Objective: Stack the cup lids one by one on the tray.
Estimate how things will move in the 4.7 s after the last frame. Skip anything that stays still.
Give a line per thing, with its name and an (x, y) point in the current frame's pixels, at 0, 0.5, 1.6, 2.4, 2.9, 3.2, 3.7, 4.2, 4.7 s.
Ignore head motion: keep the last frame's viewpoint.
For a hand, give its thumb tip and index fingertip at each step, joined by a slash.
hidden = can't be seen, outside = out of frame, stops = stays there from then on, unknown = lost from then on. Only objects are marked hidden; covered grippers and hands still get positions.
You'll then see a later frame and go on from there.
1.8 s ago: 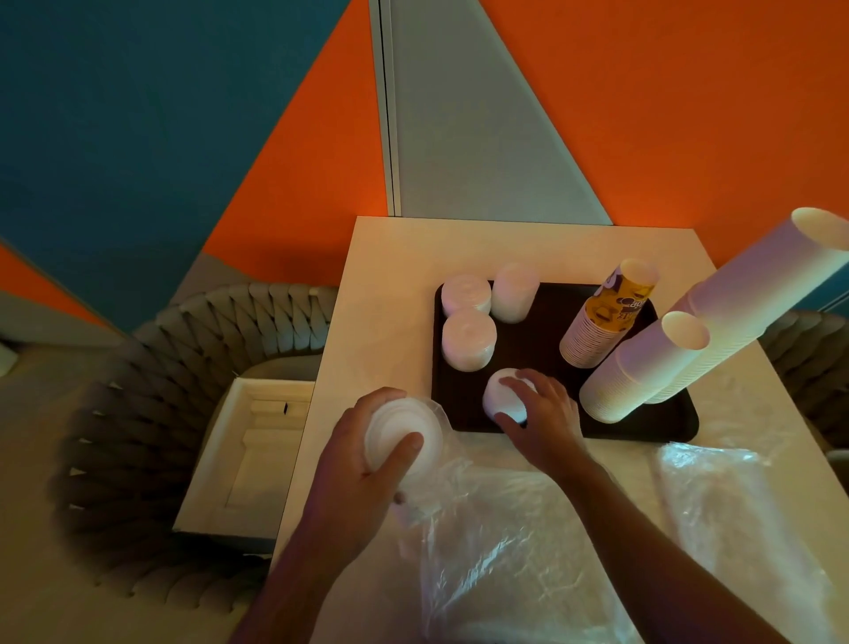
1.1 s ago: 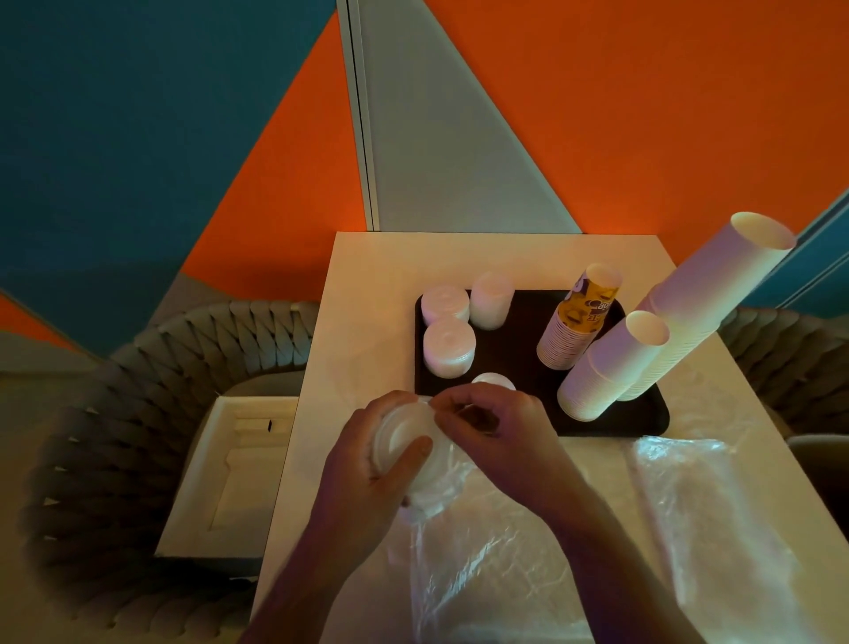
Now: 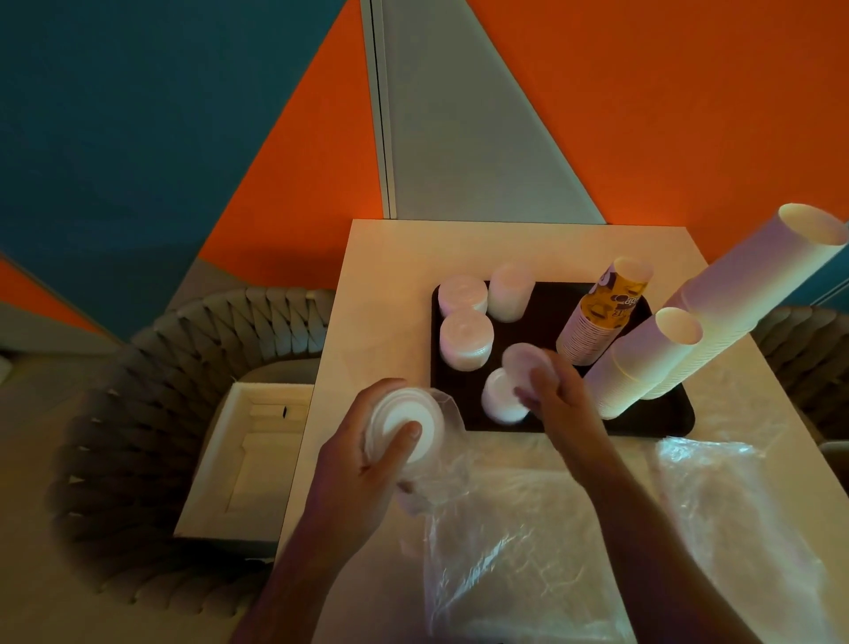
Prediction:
white plastic cup lid: (528, 368) (507, 385) (514, 377) (514, 377) hidden hidden hidden hidden hidden
white plastic cup lid: (403, 426) (392, 424) (422, 435) (469, 400) (512, 369) (507, 382) (505, 384) (514, 373) (514, 373)
white plastic cup lid: hidden hidden hidden (406, 422) (417, 425) (421, 425) (417, 429) (425, 427) (457, 407)
clear plastic lid wrapper: (440, 465) (435, 463) (447, 484) (451, 471) (458, 460) (465, 458) (460, 462) (459, 472) (453, 468)
left hand: (416, 425)/(407, 383) (404, 424)/(391, 380) (432, 433)/(422, 387) (434, 425)/(424, 379) (431, 428)/(427, 387) (434, 428)/(428, 385) (431, 432)/(419, 382) (447, 428)/(413, 397) (445, 425)/(425, 403)
right hand: (532, 369)/(526, 352) (502, 404)/(503, 376) (444, 416)/(438, 392) (475, 394)/(457, 380) (521, 381)/(507, 360) (501, 409)/(499, 377) (495, 408)/(497, 374) (467, 412)/(470, 405) (478, 395)/(461, 396)

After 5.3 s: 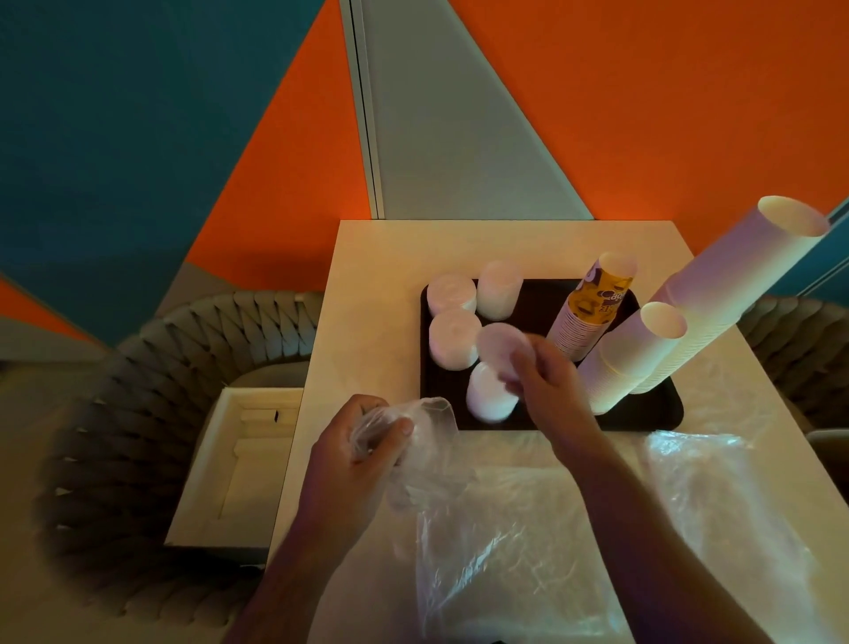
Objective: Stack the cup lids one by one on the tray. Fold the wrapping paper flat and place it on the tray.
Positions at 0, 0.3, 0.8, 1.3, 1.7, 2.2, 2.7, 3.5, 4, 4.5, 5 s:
white plastic cup lid: (505, 351) (495, 360) (506, 376) hidden hidden hidden hidden hidden hidden hidden hidden
stack of white cup lids: (491, 394) (491, 394) (503, 383) (508, 326) stops
clear plastic lid wrapper: (422, 451) (420, 454) (426, 451) (428, 450) (430, 452) (436, 430) (431, 390) (454, 431) (504, 409) (582, 440) (584, 468)
left hand: (404, 422)/(399, 427) (406, 420)/(397, 429) (408, 420)/(403, 425) (416, 420)/(404, 429) (413, 427)/(409, 433) (387, 396)/(386, 375) (384, 401)/(386, 389) (424, 403)/(416, 428) (400, 381)/(402, 383) (485, 428)/(488, 391) (483, 427)/(500, 417)
right hand: (514, 349)/(504, 338) (500, 378)/(492, 356) (503, 415)/(508, 386) (519, 363)/(511, 316) (520, 359)/(507, 309) (490, 360)/(482, 335) (447, 408)/(417, 405) (496, 395)/(511, 426) (625, 408)/(622, 403) (694, 428)/(687, 396) (681, 503)/(671, 450)

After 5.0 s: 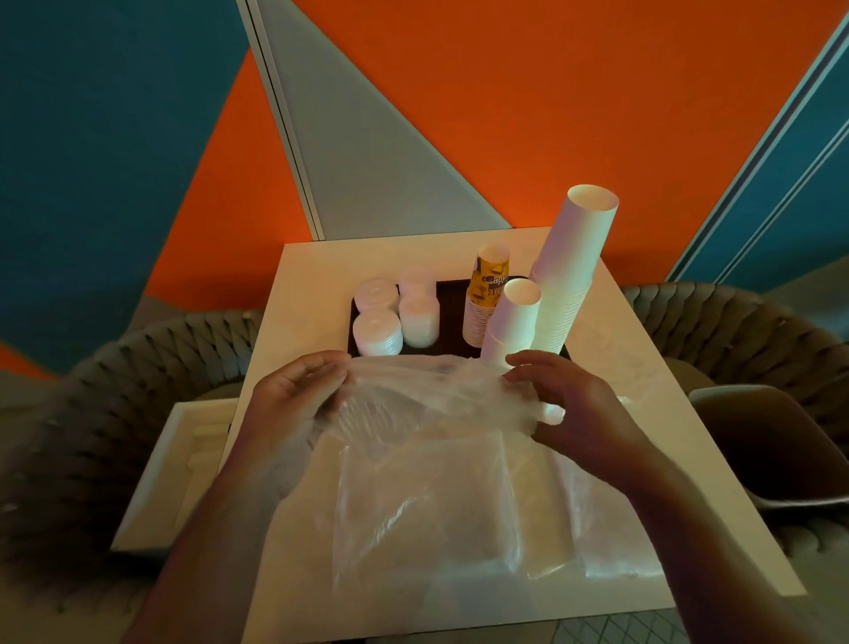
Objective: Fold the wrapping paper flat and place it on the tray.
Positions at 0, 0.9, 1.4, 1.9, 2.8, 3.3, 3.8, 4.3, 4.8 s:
clear plastic lid wrapper: (431, 401) (496, 396) (499, 388) (495, 398) (507, 405) (540, 374) (524, 401) (486, 440) (461, 480)
left hand: (342, 371)/(353, 361) (416, 411)/(391, 354) (425, 418)/(390, 332) (380, 419)/(379, 352) (401, 488)/(364, 392) unknown
right hand: (523, 430)/(504, 383) (589, 334)/(601, 342) (567, 395)/(566, 297) (593, 455)/(560, 316) (595, 441)/(558, 288) (597, 403)/(545, 228) (620, 400)/(585, 300) (582, 443)/(557, 353) (551, 526)/(527, 375)

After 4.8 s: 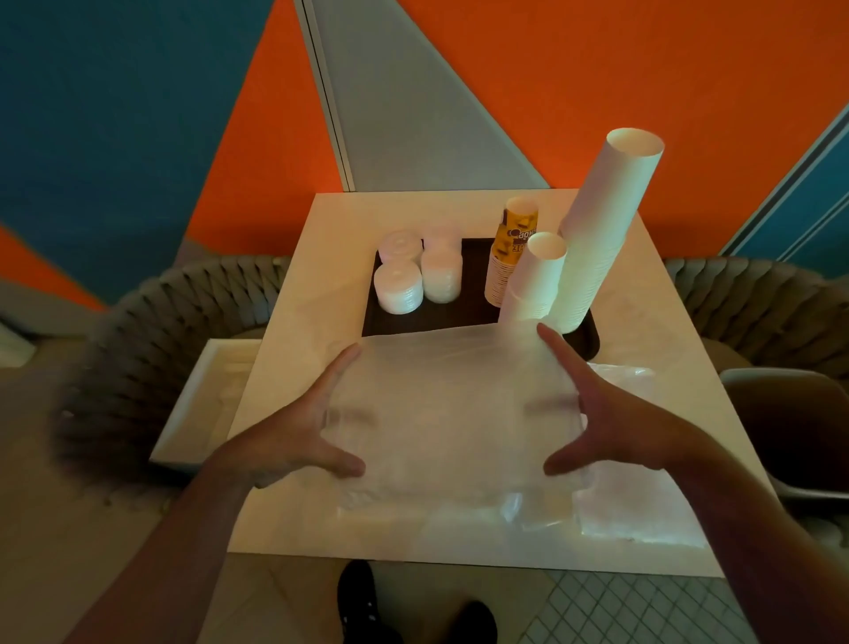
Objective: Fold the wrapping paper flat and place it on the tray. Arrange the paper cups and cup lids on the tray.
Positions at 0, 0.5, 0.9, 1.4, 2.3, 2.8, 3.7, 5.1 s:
clear plastic lid wrapper: (454, 414) (442, 442) (437, 454) (440, 466) (444, 473) (457, 447) stops
tall stack of white paper cups: (600, 231) (600, 231) (600, 231) (600, 231) (600, 231) (600, 231) (600, 231) (579, 195)
stack of yellow printed cups: (511, 250) (511, 250) (511, 250) (511, 250) (511, 250) (511, 250) (511, 250) (531, 220)
left hand: (374, 481)/(368, 348) (366, 478)/(370, 369) (365, 477)/(367, 379) (366, 476)/(380, 384) (355, 508)/(396, 405) (382, 449)/(388, 394) (439, 327)/(449, 309) (549, 239)/(525, 219)
right hand: (545, 476)/(539, 327) (482, 422)/(500, 349) (441, 462)/(448, 412) (432, 464)/(442, 413) (481, 518)/(453, 406) (474, 474)/(464, 404) (536, 279)/(514, 271) (562, 220)/(594, 168)

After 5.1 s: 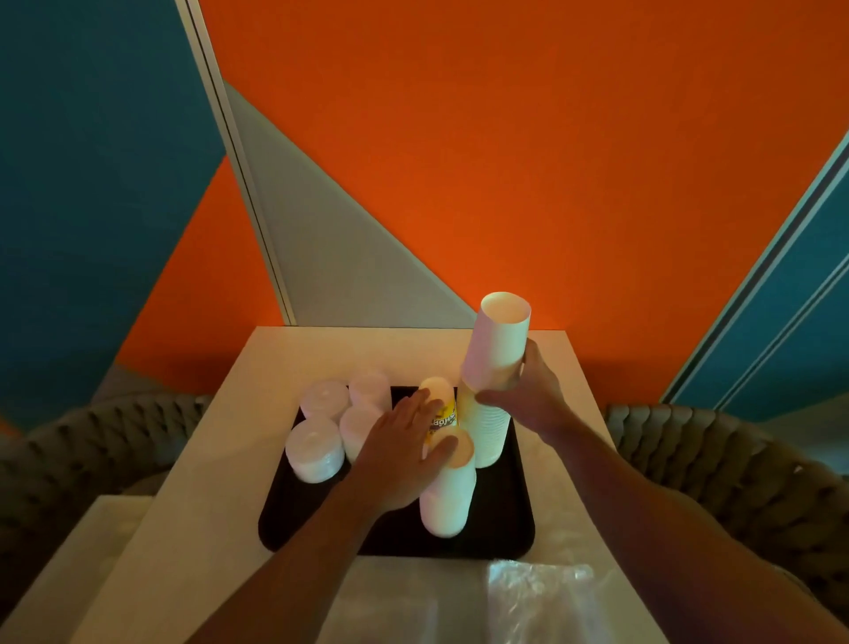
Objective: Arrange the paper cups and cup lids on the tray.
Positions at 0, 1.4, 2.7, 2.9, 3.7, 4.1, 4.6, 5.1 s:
tall stack of white paper cups: (491, 378) (415, 333) (411, 344) (412, 345) (411, 335) stops
short stack of white paper cups: (448, 483) (448, 483) (441, 446) (441, 446) (433, 434) (448, 416) (448, 408) (450, 406)
stack of yellow printed cups: (439, 406) (437, 405) (478, 438) (478, 438) (478, 439) (492, 455) (493, 436) (492, 425)
left hand: (452, 436)/(439, 396) (414, 398)/(429, 378) (445, 433)/(454, 400) (446, 432)/(455, 400) (442, 415)/(439, 371) (459, 399)/(455, 356) (453, 387)/(465, 348) (453, 384)/(467, 345)
right hand: (477, 400)/(509, 344) (440, 401)/(453, 365) (397, 352)/(428, 302) (394, 355)/(423, 313) (472, 430)/(468, 381) (500, 452)/(489, 410) (512, 438)/(493, 381) (513, 427)/(491, 365)

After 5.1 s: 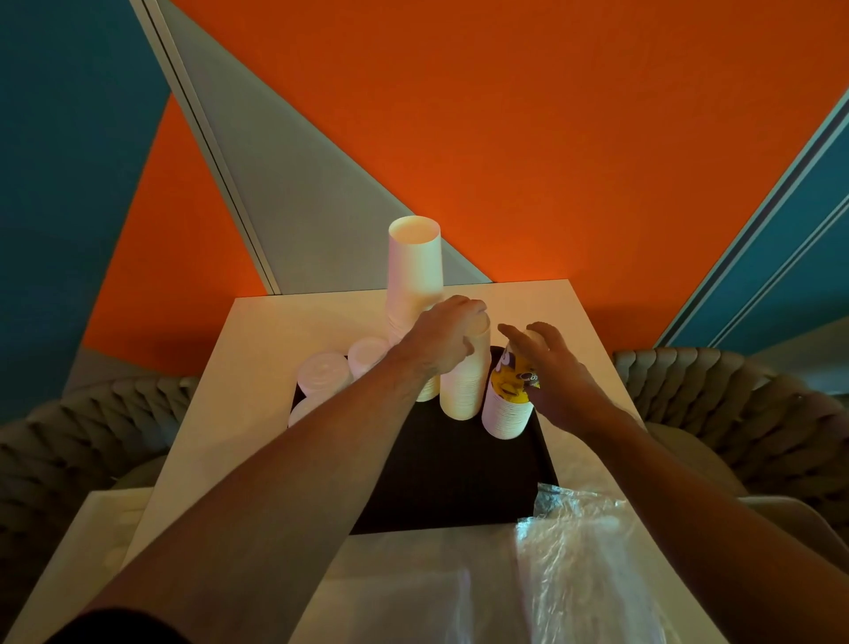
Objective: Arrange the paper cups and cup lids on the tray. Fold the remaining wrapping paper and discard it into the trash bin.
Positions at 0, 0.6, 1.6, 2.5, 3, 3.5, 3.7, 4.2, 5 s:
clear plastic lid wrapper: (398, 605) (398, 605) (398, 605) outside outside (292, 639) (282, 634) (268, 566) outside
left hand: (468, 349)/(480, 304) (473, 345)/(479, 302) (432, 414)/(442, 388) outside/(389, 624) (350, 627)/(357, 584) (322, 545)/(326, 563) (301, 536)/(313, 541) (263, 515)/(287, 521) (333, 590)/(359, 505)
right hand: (534, 389)/(508, 325) (519, 386)/(512, 322) (509, 417)/(498, 380) (445, 600)/(446, 580) (398, 586)/(375, 586) (378, 593)/(384, 552) (390, 557)/(388, 540) (426, 501)/(403, 502) (508, 439)/(415, 459)

